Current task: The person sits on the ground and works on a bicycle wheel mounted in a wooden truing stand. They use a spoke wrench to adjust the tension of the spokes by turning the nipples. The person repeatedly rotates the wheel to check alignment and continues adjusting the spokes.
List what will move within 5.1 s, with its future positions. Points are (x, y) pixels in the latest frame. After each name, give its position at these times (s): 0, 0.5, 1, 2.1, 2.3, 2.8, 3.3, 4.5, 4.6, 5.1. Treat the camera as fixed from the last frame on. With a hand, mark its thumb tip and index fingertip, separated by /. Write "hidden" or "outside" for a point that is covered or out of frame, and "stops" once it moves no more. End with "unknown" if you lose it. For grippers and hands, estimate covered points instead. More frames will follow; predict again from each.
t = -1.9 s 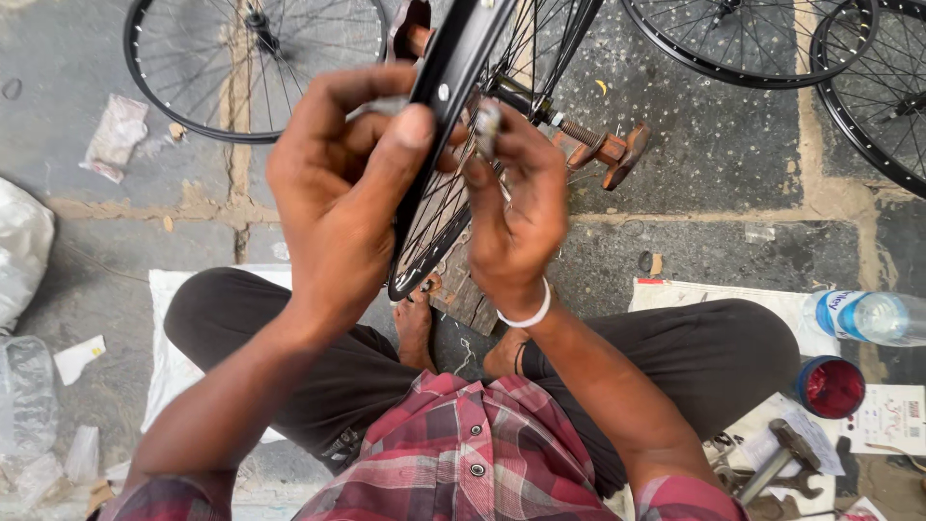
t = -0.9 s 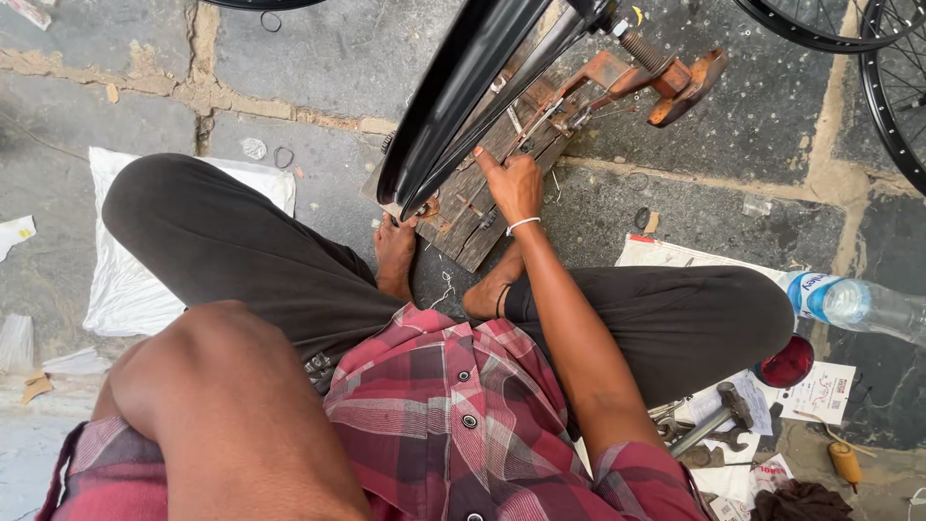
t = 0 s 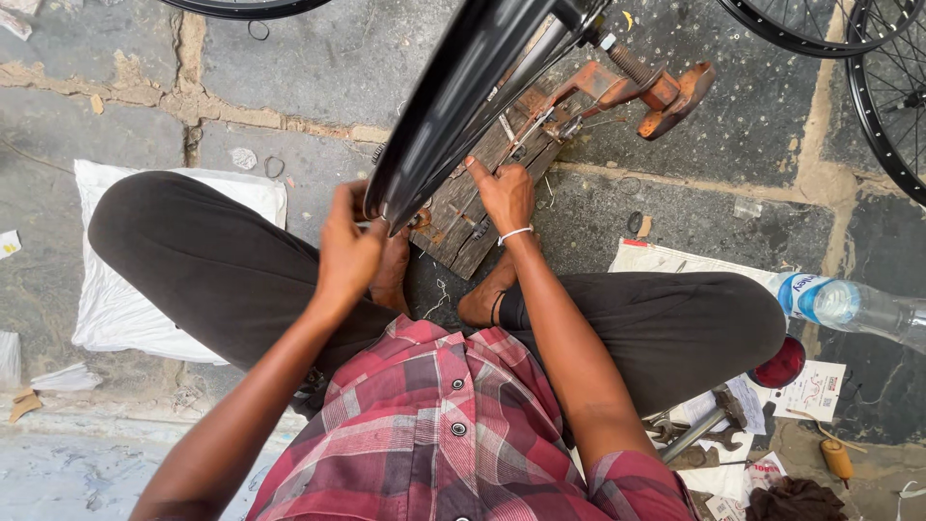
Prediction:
black spoked bicycle wheel: (466, 98) (468, 98) (467, 97) (465, 101) (446, 105) (463, 99) outside (458, 101) (452, 106) (425, 106)
round metal spoke wrench: hidden hidden hidden hidden hidden (473, 193) hidden (415, 224) (413, 224) (400, 226)
left hand: (382, 208)/(369, 182) (422, 217)/(407, 198) (425, 214)/(407, 191) (430, 194)/(400, 164) (408, 221)/(392, 203) (352, 242)/(318, 193) (378, 204)/(350, 105) (383, 204)/(405, 207) (383, 213)/(398, 208) (388, 194)/(382, 200)
right hand: (466, 159)/(498, 196) (466, 161)/(496, 196) (467, 163)/(497, 198) (470, 162)/(499, 196) (463, 159)/(492, 195) (466, 212)/(478, 196) (415, 189)/(401, 111) (393, 249)/(413, 226) stops

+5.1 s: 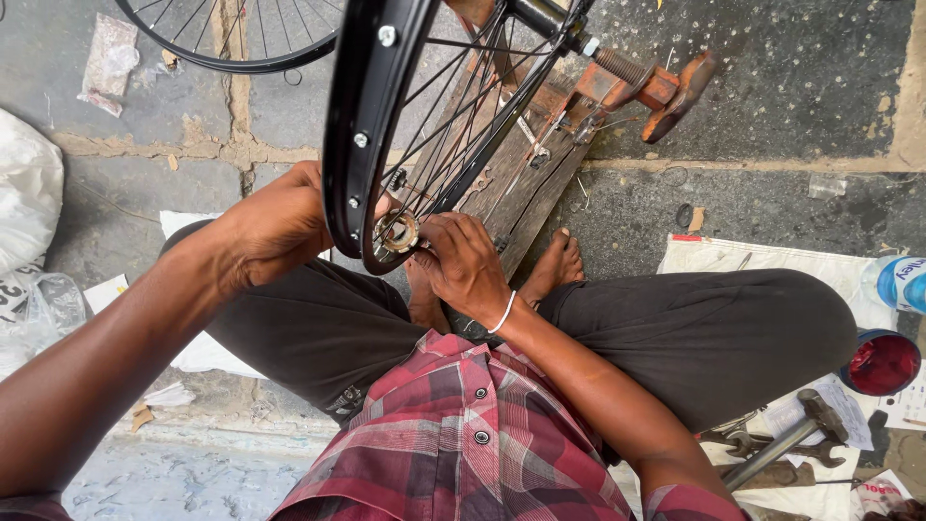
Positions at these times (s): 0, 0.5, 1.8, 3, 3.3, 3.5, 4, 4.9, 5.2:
left hand: (383, 202)/(379, 208) (413, 233)/(381, 226) (403, 229)/(384, 191) (404, 227)/(377, 213) (400, 224)/(390, 223) (404, 240)/(368, 228) (416, 241)/(374, 226) (406, 256)/(378, 229) (389, 225)/(371, 219)

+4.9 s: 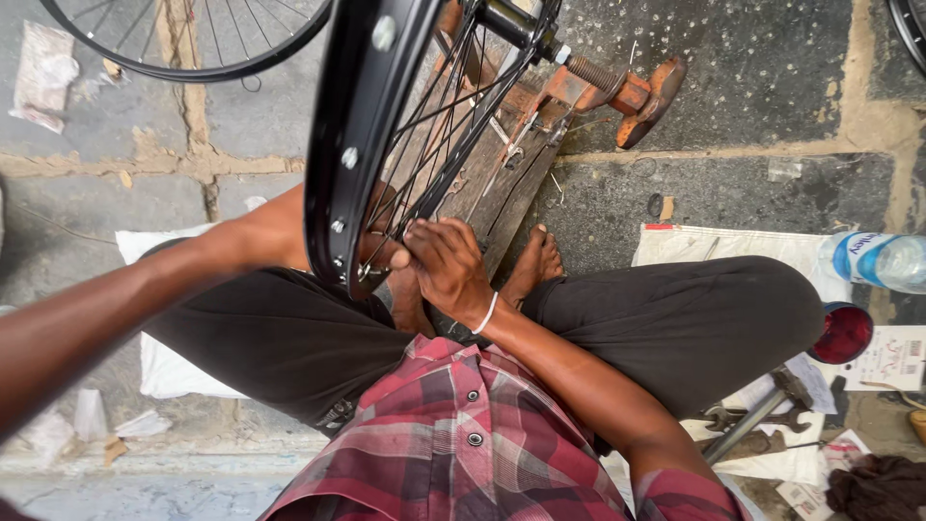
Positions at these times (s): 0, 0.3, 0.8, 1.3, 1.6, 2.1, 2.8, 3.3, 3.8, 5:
black spoked bicycle wheel: (412, 130) (402, 123) (445, 107) (444, 104) (468, 99) (428, 131) (440, 120) (440, 131) (405, 141) (426, 133)
round metal spoke wrench: hidden (373, 248) (382, 246) (394, 243) (412, 197) (544, 119) hidden hidden hidden hidden
left hand: (394, 260)/(364, 234) (376, 230)/(357, 224) (356, 233)/(422, 210) (390, 222)/(382, 217) (333, 172)/(345, 153) (298, 229)/(342, 199) (382, 216)/(389, 223) (435, 234)/(428, 225) (352, 259)/(330, 235) (408, 243)/(395, 232)
right hand: (412, 249)/(414, 232) (410, 251)/(415, 231) (391, 280)/(407, 249) (403, 262)/(414, 224) (404, 218)/(402, 158) (532, 161)/(535, 138) (480, 159)/(516, 186) stops

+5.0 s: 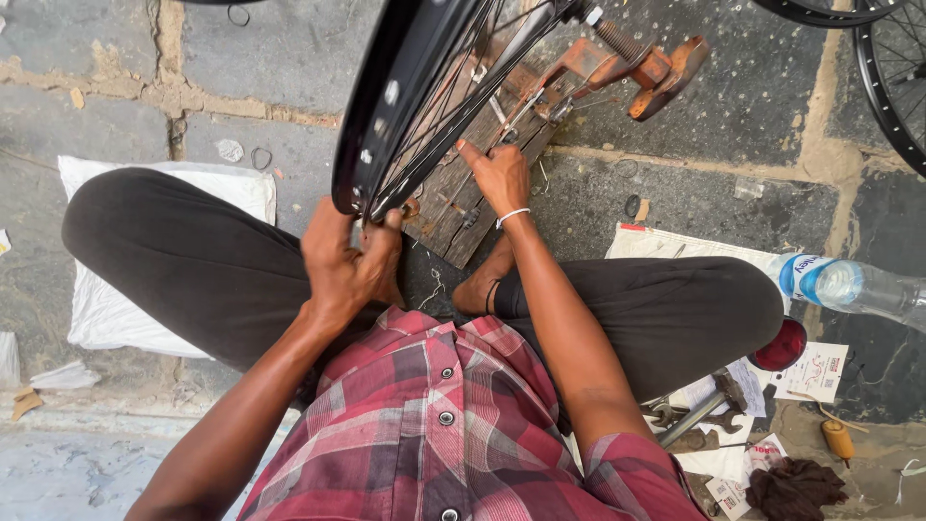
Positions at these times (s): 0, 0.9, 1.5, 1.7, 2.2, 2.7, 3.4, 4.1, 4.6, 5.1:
black spoked bicycle wheel: (427, 94) outside outside outside outside outside outside outside outside outside
left hand: (392, 208)/(379, 195) (415, 194)/(355, 104) (408, 224)/(350, 57) (414, 215)/(353, 68) (419, 211)/(362, 89) (412, 216)/(279, 96) (422, 226)/(319, 57) (419, 216)/(347, 105) (405, 212)/(342, 109) (435, 205)/outside
right hand: (459, 143)/(490, 177) (409, 168)/(351, 56) (374, 177)/(421, 116) (430, 130)/(430, 60) (400, 153)/(425, 81) (462, 104)/outside (471, 93)/(506, 37) (399, 144)/(378, 7) (396, 133)/(368, 61) (350, 193)/(424, 100)

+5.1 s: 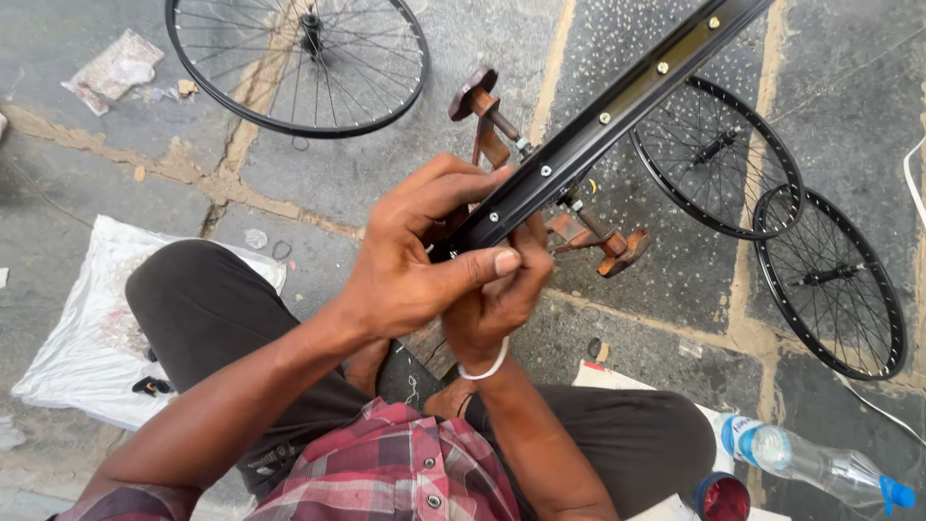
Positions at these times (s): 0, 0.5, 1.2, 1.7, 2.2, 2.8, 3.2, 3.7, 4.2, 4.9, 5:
black spoked bicycle wheel: (572, 152) (508, 201) (487, 203) (487, 203) (487, 203) (502, 200) (507, 198) (525, 180) (585, 150) (597, 161) (596, 144)
round metal spoke wrench: hidden (541, 259) hidden hidden (416, 317) (404, 320) (437, 298) (481, 250) hidden hidden hidden
left hand: (521, 254)/(518, 162) (359, 253)/(387, 251) (375, 274)/(377, 281) (436, 249)/(411, 252) (439, 253)/(408, 262) (436, 253)/(405, 262) (408, 267)/(412, 245) (429, 299)/(416, 224) (499, 278)/(488, 200) (502, 284)/(495, 212) (502, 279)/(496, 199)
right hand: (474, 242)/(513, 208) (531, 273)/(529, 266) (466, 278)/(478, 299) (468, 273)/(482, 289) (398, 320)/(421, 315) (387, 301)/(407, 317) (418, 307)/(435, 308) (459, 261)/(471, 230) (515, 244)/(519, 204) (502, 223)/(526, 200) (492, 218)/(533, 205)

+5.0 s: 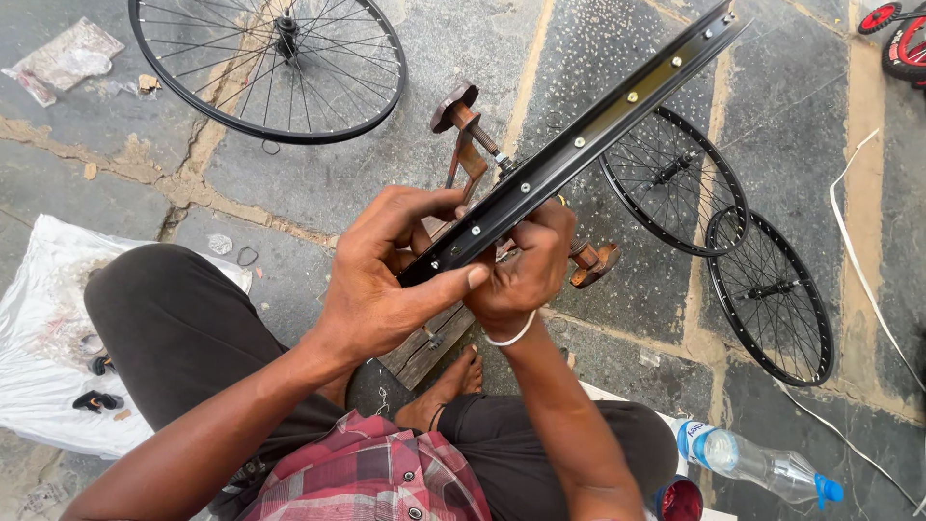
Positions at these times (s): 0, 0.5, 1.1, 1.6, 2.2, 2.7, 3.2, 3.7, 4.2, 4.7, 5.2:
black spoked bicycle wheel: (557, 162) (566, 165) (572, 166) (559, 172) (554, 169) (539, 176) (539, 169) (569, 178) (554, 174) (547, 171) (543, 162)
left hand: (475, 285)/(469, 209) (487, 285)/(470, 221) (494, 285)/(468, 204) (485, 284)/(465, 202) (479, 282)/(467, 215) (466, 288)/(455, 194) (465, 273)/(454, 212) (481, 293)/(490, 212) (480, 284)/(453, 218) (474, 286)/(455, 216) (489, 259)/(479, 194)
right hand: (464, 228)/(502, 217) (500, 254)/(498, 198) (504, 251)/(538, 217) (511, 245)/(518, 212) (467, 224)/(499, 199) (491, 251)/(512, 236) (481, 258)/(484, 202) (464, 283)/(500, 252) (462, 232)/(472, 200) (491, 249)/(498, 230) (496, 231)/(505, 188)

